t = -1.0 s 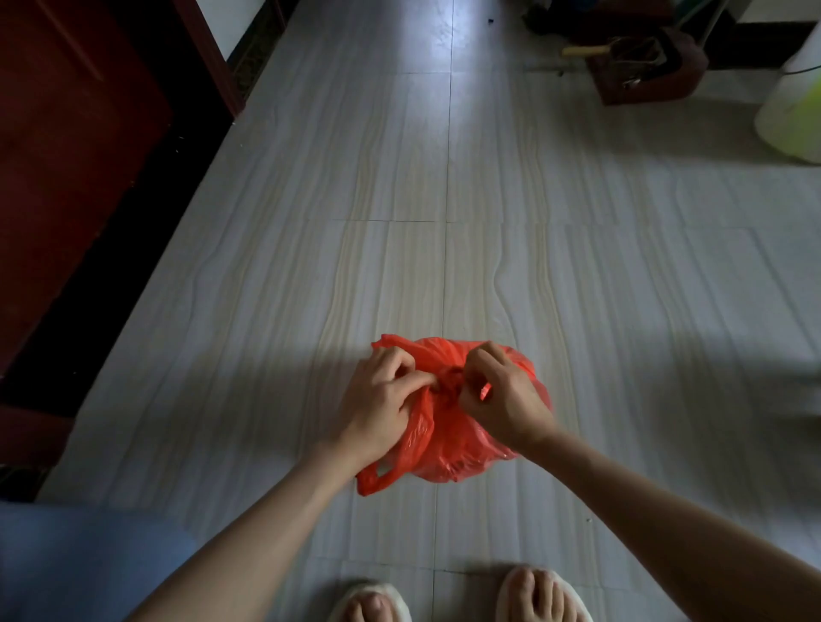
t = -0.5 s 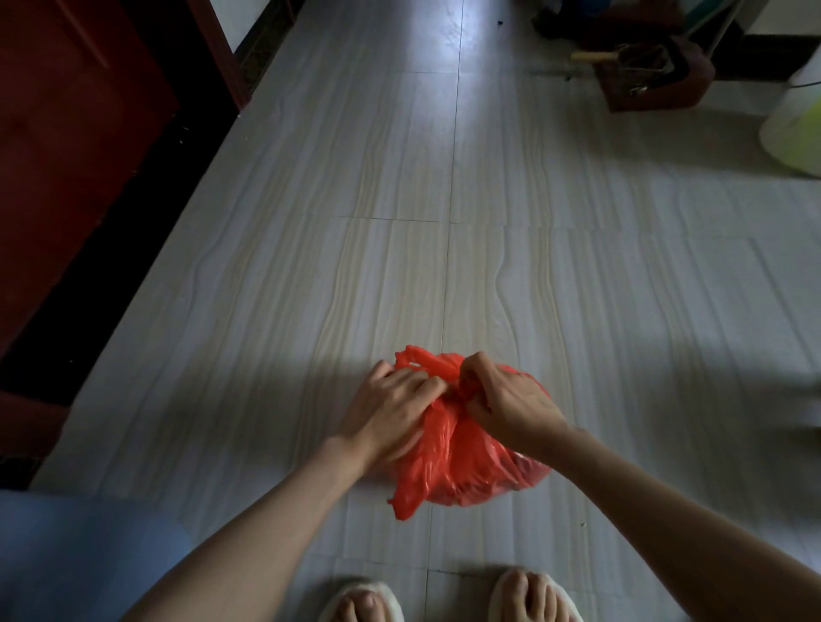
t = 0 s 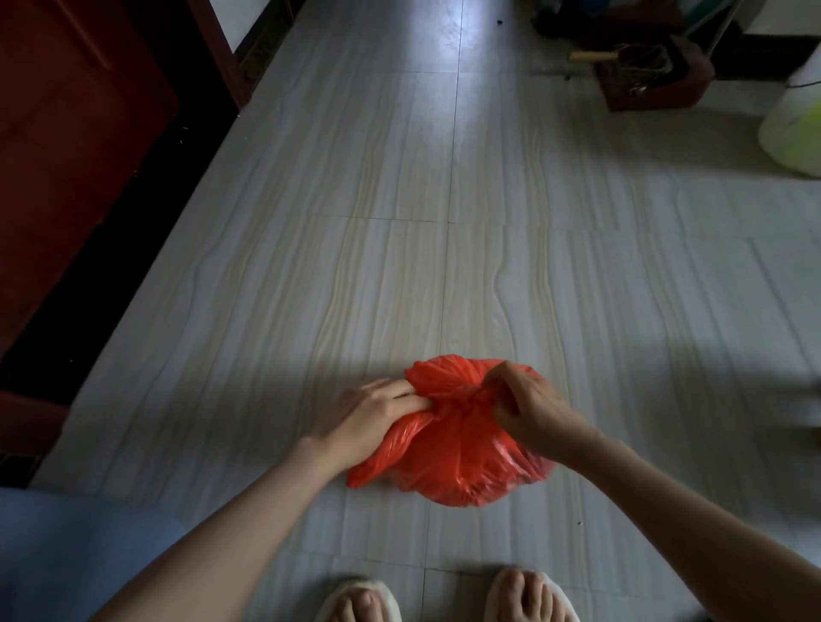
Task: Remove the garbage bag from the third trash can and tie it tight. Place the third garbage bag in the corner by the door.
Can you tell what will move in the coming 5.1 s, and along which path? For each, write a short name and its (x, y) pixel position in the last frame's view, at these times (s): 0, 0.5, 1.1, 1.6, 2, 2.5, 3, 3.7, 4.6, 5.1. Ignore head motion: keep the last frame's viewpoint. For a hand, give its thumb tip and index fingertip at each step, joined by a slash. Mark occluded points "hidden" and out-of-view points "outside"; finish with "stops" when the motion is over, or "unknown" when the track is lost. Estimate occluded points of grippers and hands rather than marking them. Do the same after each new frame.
red plastic garbage bag: (459, 436) (468, 435) (453, 404) (605, 146) hidden hidden hidden hidden hidden hidden
left hand: (417, 412)/(436, 405) (453, 402)/(442, 387) (407, 366)/(395, 370) (595, 80)/(534, 57) unknown
right hand: (496, 399)/(483, 387) (496, 396)/(489, 390) (499, 362)/(500, 366) (725, 118)/(698, 136) unknown

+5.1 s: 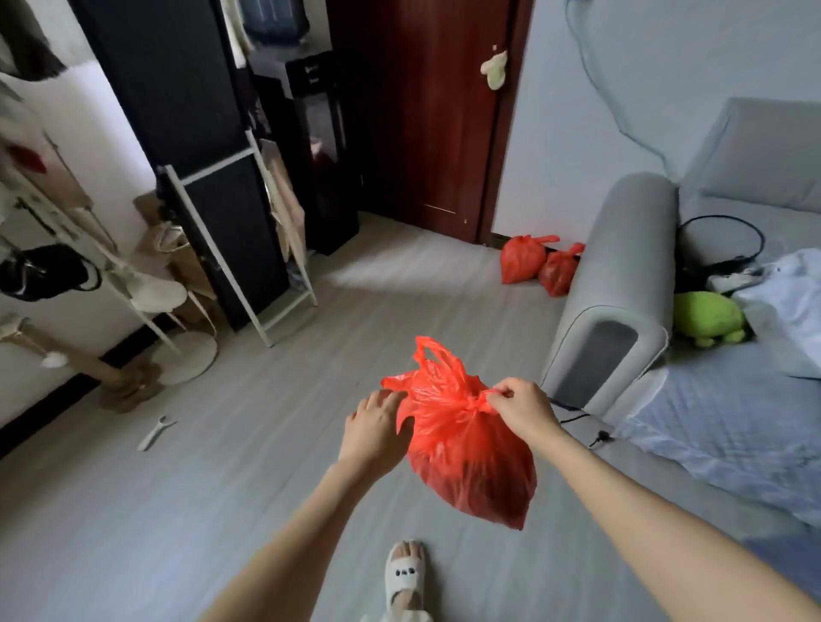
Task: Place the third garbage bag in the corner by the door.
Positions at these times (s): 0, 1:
red plastic garbage bag: (467, 446) (490, 169)
left hand: (409, 415)/(405, 386) (469, 156)/(470, 152)
right hand: (484, 394)/(485, 402) (505, 158)/(506, 164)

